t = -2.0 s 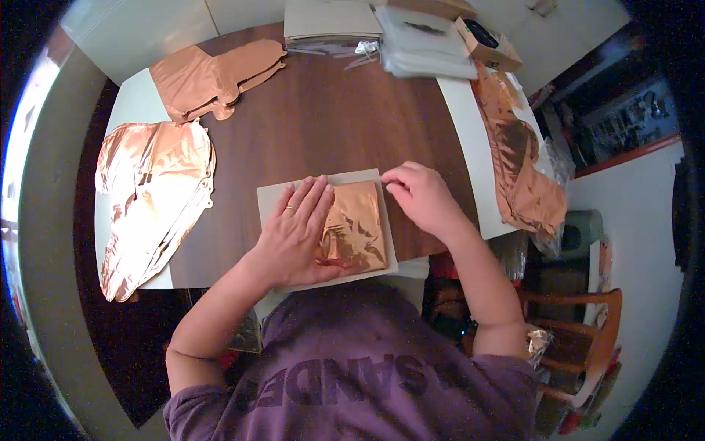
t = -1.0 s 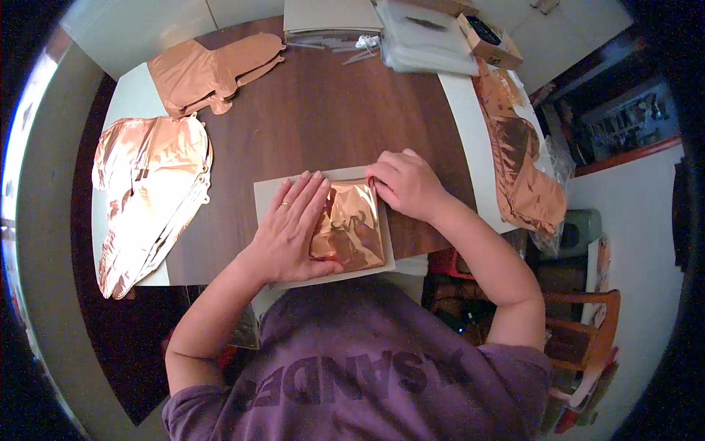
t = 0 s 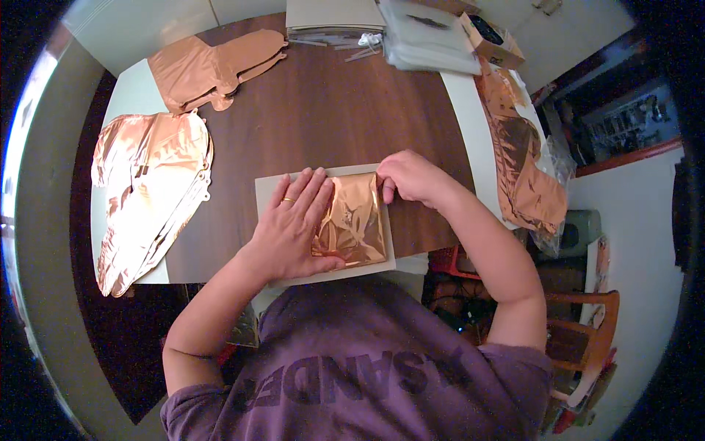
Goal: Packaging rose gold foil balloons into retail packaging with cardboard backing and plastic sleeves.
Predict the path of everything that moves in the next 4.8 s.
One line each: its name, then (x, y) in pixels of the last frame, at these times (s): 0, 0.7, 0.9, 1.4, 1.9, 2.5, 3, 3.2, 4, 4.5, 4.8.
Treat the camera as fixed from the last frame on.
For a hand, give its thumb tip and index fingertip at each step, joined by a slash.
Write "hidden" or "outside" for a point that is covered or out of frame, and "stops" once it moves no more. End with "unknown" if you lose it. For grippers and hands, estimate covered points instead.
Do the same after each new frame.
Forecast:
cardboard backing card: (326, 223) (325, 225) (326, 225) (327, 224) (329, 222) (329, 224) (346, 223) stops
left hand: (342, 261)/(326, 179) (340, 256)/(323, 179) (337, 258)/(326, 181) (291, 218)/(268, 155) (336, 248)/(304, 185) (306, 237)/(273, 170) (357, 251)/(331, 193) (352, 256)/(321, 194) (290, 197)/(300, 173) (299, 195)/(295, 181) (300, 195)/(295, 169)
right hand: (376, 174)/(376, 188) (369, 186)/(383, 188) (351, 201)/(366, 166) unknown

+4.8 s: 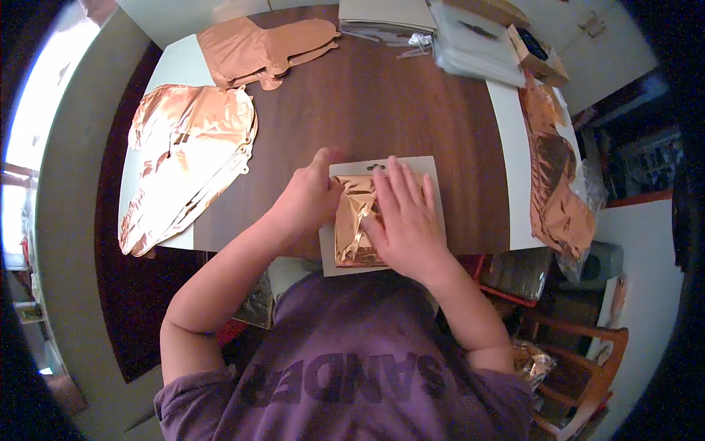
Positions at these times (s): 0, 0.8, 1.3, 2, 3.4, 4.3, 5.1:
folded rose gold foil balloon: (377, 219) (378, 218) (377, 219) (379, 219) (394, 246) (454, 222) (416, 274)
cardboard backing card: (380, 215) (378, 215) (377, 215) (377, 215) (388, 240) (451, 218) (410, 272)
clear plastic sleeve with warning text: hidden hidden hidden hidden hidden (474, 49) (405, 154)
left hand: (339, 182)/(337, 157) (370, 222)/(362, 182) (379, 246)/(358, 189) (401, 244)/(386, 181) (387, 262)/(384, 199) (457, 42)/(454, 39) (384, 194)/(384, 175)
right hand: (366, 218)/(382, 171) (367, 221)/(364, 175) (382, 212)/(401, 165) (380, 213)/(398, 167) (401, 268)/(389, 264) (467, 252)/(461, 251) (446, 288)/(441, 286)

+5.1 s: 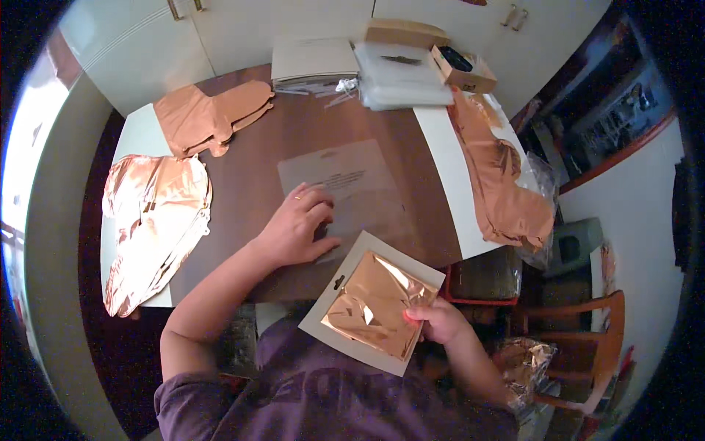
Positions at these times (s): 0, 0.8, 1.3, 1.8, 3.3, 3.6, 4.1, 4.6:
folded rose gold foil balloon: (378, 303) (374, 311) (377, 294) (379, 288) (343, 281) (330, 306) (336, 334) (336, 320)
cardboard backing card: (372, 302) (368, 309) (370, 292) (376, 286) (342, 276) (330, 301) (334, 325) (336, 315)
clear plastic sleeve with warning text: (344, 196) (340, 206) (339, 211) (333, 215) (326, 211) (314, 237) (333, 286) (334, 310)
left hand: (331, 236)/(327, 219) (332, 234)/(328, 226) (328, 250)/(328, 238) (329, 255)/(325, 250) (294, 244)/(291, 225) (289, 284)/(293, 274) (285, 309)/(296, 300) (290, 341)/(285, 316)
right hand: (410, 310)/(405, 309) (404, 312)/(397, 308) (407, 300)/(398, 293) (402, 309)/(397, 311) (359, 308)/(352, 304) (364, 339)/(356, 331) (397, 291)/(382, 289) (391, 329)/(380, 329)

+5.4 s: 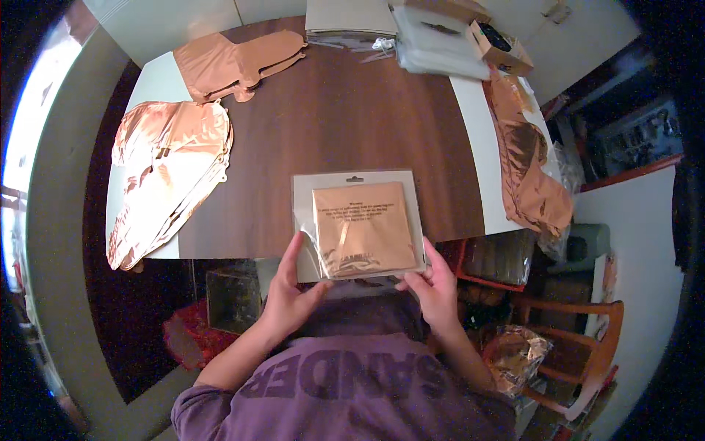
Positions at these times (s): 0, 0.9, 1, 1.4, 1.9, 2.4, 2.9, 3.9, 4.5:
folded rose gold foil balloon: (362, 228) (358, 211) (358, 208) (357, 205) (360, 207) (360, 202) (360, 206) (360, 192) (355, 190)
cardboard backing card: (359, 225) (354, 208) (354, 206) (354, 202) (357, 203) (357, 198) (357, 202) (357, 190) (351, 189)
clear plastic sleeve with warning text: (359, 226) (354, 209) (354, 207) (354, 203) (357, 204) (357, 200) (358, 203) (356, 193) (351, 193)
thin clear plastic straw: hidden hidden hidden hidden (382, 60) (374, 57) (364, 56) (377, 225) (385, 233)
left hand: (326, 285)/(293, 231) (356, 262)/(365, 224) (357, 259)/(366, 221) (359, 255)/(374, 222) (358, 258)/(375, 228) (360, 254)/(374, 224) (360, 255)/(374, 227) (359, 238)/(363, 226) (353, 247)/(360, 236)
right hand: (404, 275)/(423, 238) (395, 253)/(388, 253) (396, 251)/(387, 253) (397, 255)/(390, 263) (391, 69)/(392, 66) (392, 64)/(389, 60) (375, 66)/(374, 64) (400, 249)/(401, 244) (408, 233)/(415, 220)

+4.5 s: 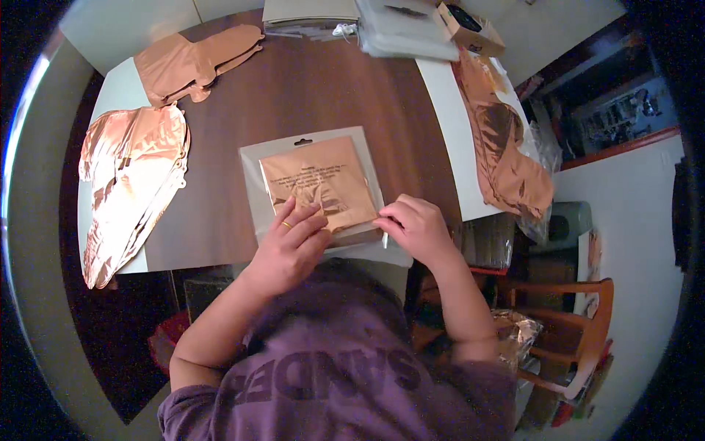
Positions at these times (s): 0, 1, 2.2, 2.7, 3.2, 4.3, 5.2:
folded rose gold foil balloon: (317, 185) (311, 185) (312, 179) (306, 182) (314, 183) (322, 189) (308, 202)
cardboard backing card: (313, 185) (309, 185) (310, 181) (304, 183) (311, 182) (319, 187) (304, 201)
clear plastic sleeve with warning text: (313, 189) (309, 189) (310, 185) (305, 187) (311, 185) (319, 190) (304, 201)
left hand: (320, 246)/(327, 234) (330, 263)/(351, 237) (338, 266)/(350, 233) (234, 286)/(233, 284) (210, 315)/(200, 317) (272, 264)/(280, 236) (299, 259)/(316, 224)
right hand: (378, 226)/(384, 211) (389, 245)/(391, 241) (360, 289)/(367, 279) (359, 262)/(366, 255) (366, 263)/(375, 256) (381, 244)/(377, 228) (371, 233)/(389, 207)

